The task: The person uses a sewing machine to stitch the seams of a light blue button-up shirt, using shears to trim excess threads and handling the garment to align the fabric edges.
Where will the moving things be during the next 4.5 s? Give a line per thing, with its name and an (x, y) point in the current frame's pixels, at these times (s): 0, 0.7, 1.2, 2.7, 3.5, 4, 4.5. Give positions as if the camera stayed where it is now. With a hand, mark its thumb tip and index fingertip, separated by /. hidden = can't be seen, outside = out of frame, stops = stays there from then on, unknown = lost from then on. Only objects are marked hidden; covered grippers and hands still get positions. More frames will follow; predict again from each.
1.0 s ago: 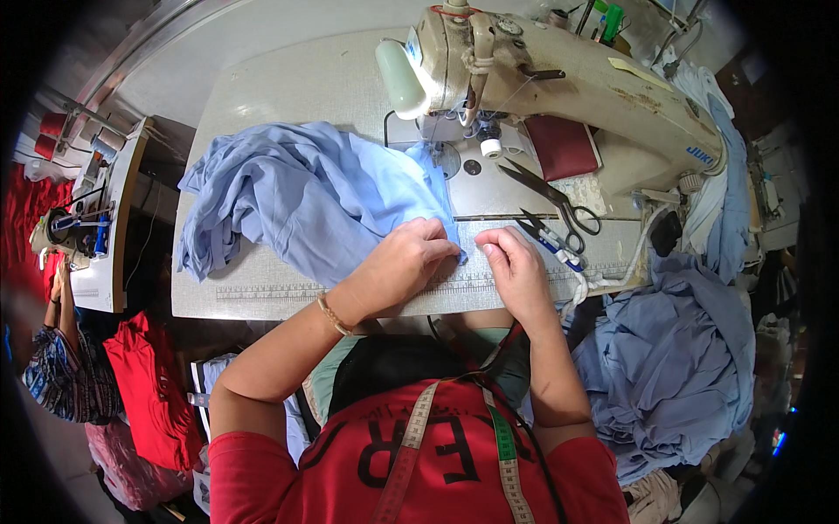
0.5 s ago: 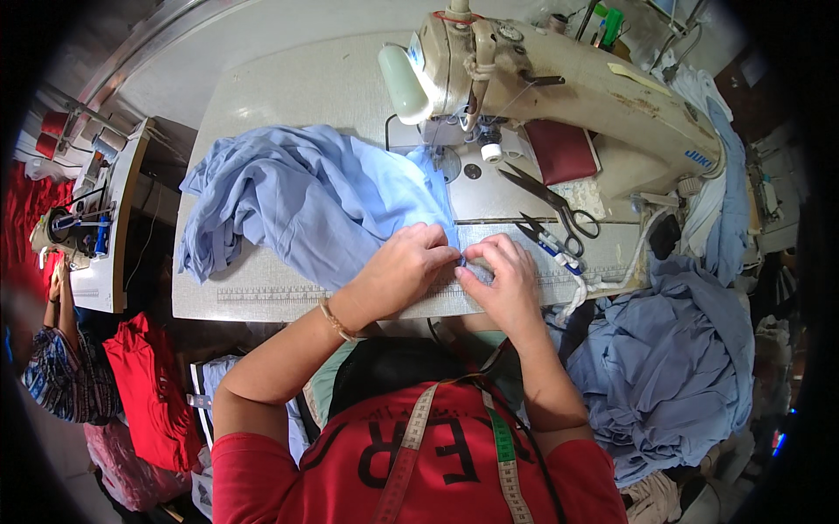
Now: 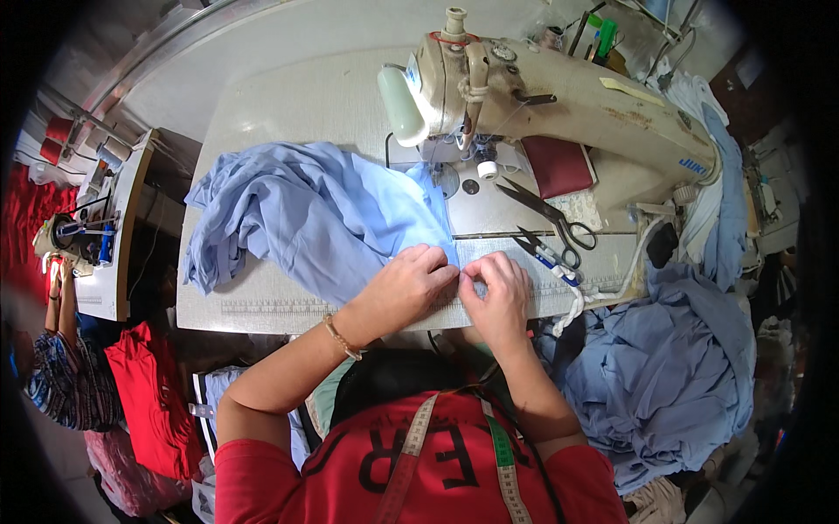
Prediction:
left hand: (437, 289)/(451, 274) (440, 288)/(454, 274) (435, 292)/(454, 274) (431, 266)/(434, 246) (431, 269)/(431, 254) (431, 259)/(431, 249) (433, 252)/(430, 246)
right hand: (465, 278)/(471, 272) (465, 278)/(472, 273) (467, 279)/(462, 264) (449, 292)/(446, 271) stops

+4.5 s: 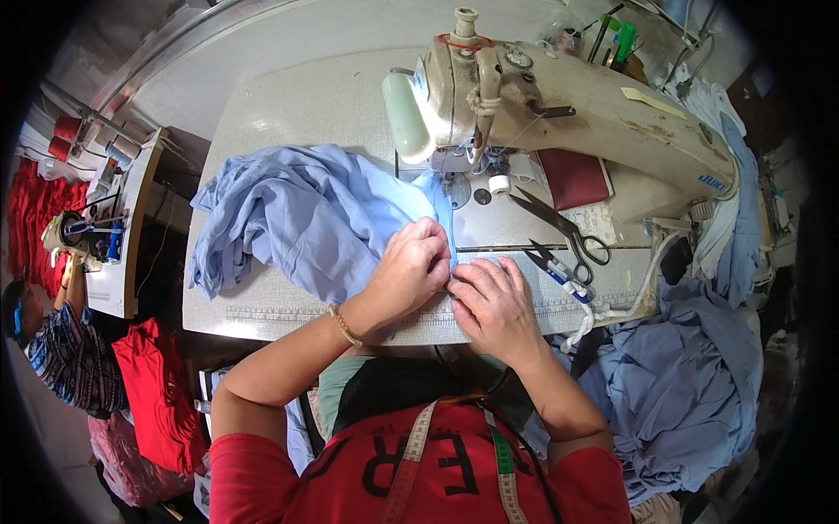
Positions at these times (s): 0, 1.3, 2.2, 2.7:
left hand: (442, 264)/(438, 256) (444, 306)/(452, 269) (446, 311)/(450, 270) (449, 313)/(453, 266)

